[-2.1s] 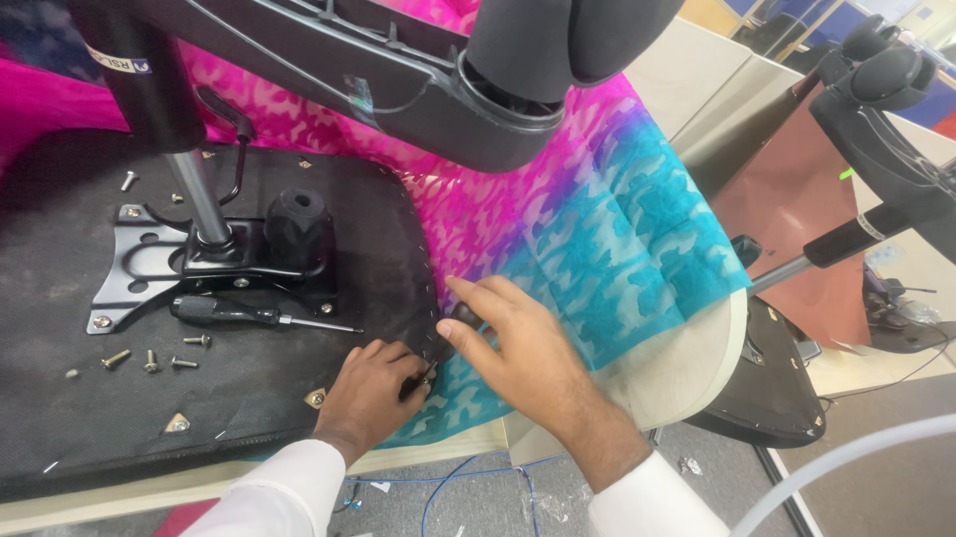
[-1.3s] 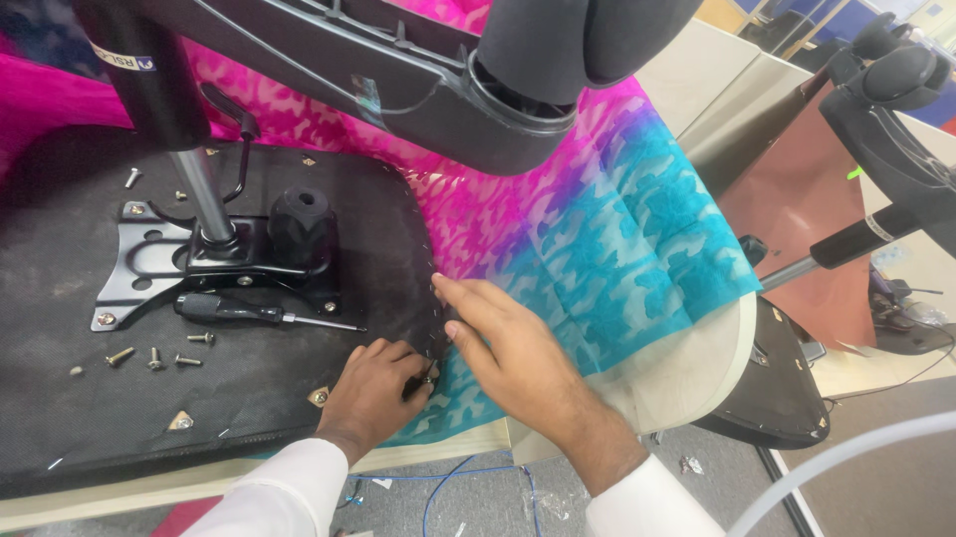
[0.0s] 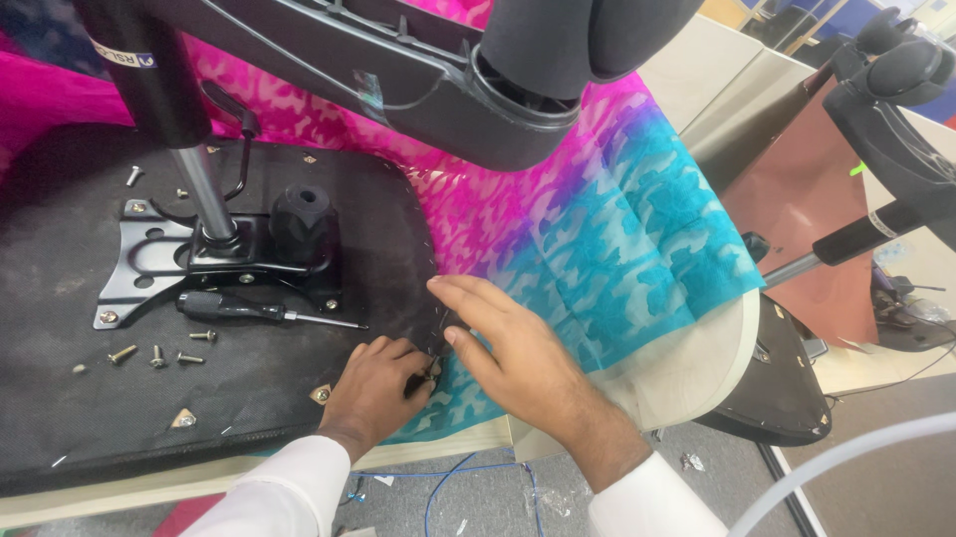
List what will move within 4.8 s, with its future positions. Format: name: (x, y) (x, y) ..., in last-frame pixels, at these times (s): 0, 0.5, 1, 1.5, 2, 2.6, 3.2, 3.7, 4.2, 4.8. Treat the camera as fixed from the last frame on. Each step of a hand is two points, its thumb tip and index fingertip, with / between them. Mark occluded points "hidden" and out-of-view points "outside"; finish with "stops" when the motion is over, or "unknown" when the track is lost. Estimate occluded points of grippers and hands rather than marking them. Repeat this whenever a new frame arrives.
right hand: (449, 331)/(432, 279) (453, 325)/(448, 282) (457, 320)/(455, 279) (453, 325)/(457, 278) (456, 320)/(444, 277) (459, 310)/(451, 267) (458, 317)/(453, 268) (458, 329)/(458, 276) (459, 327)/(464, 282) (455, 328)/(459, 277)

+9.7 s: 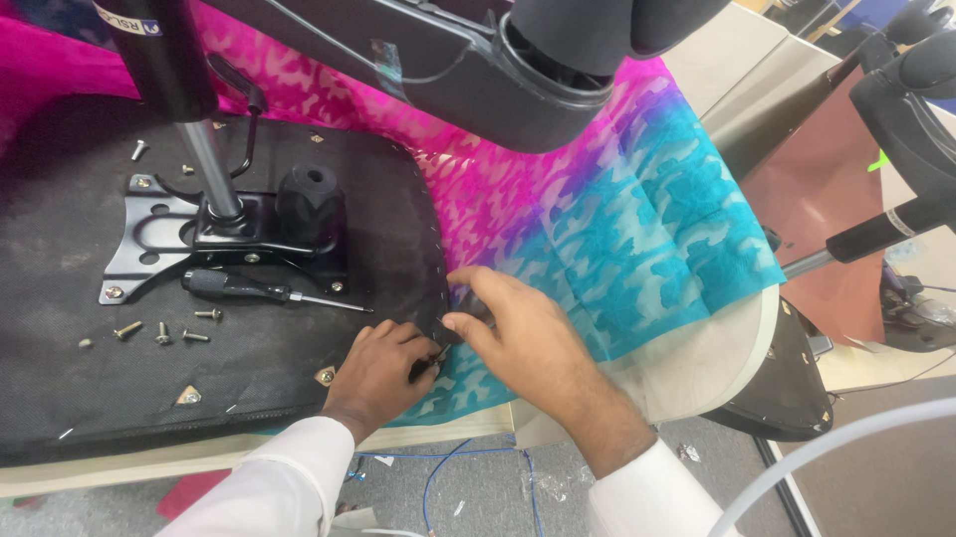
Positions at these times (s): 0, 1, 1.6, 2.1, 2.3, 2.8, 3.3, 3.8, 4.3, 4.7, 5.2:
right hand: (450, 319)/(456, 277) (465, 311)/(464, 269) (464, 320)/(468, 285) (467, 329)/(464, 268) (468, 331)/(468, 270) (462, 333)/(464, 284) (459, 325)/(465, 270) (463, 323)/(456, 270) stops

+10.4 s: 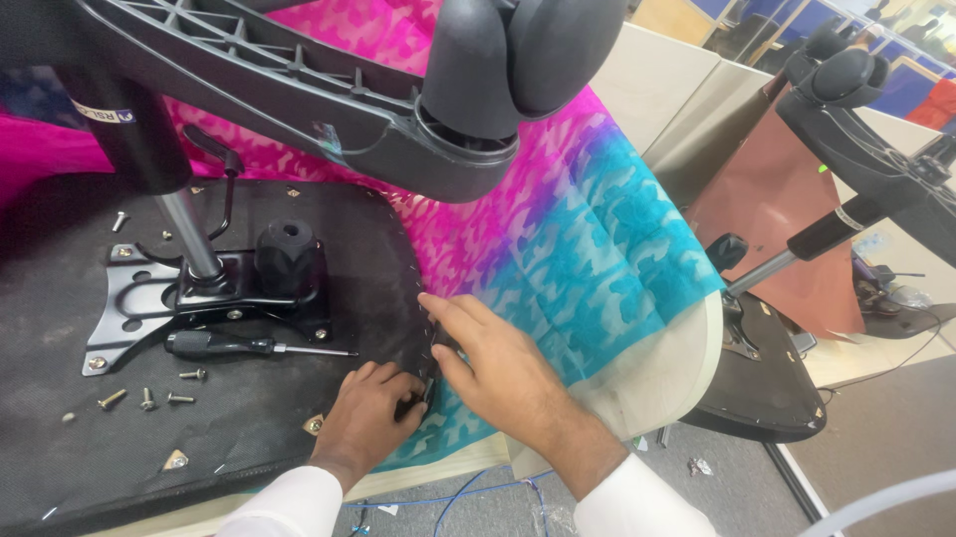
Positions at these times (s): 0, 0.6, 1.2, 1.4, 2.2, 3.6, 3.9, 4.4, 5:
right hand: (433, 347)/(420, 289) (427, 364)/(417, 305) (438, 364)/(428, 305) (429, 363)/(421, 313) (440, 351)/(436, 284) (433, 348)/(433, 307) (425, 356)/(425, 321) (439, 366)/(432, 305) (440, 355)/(445, 312)

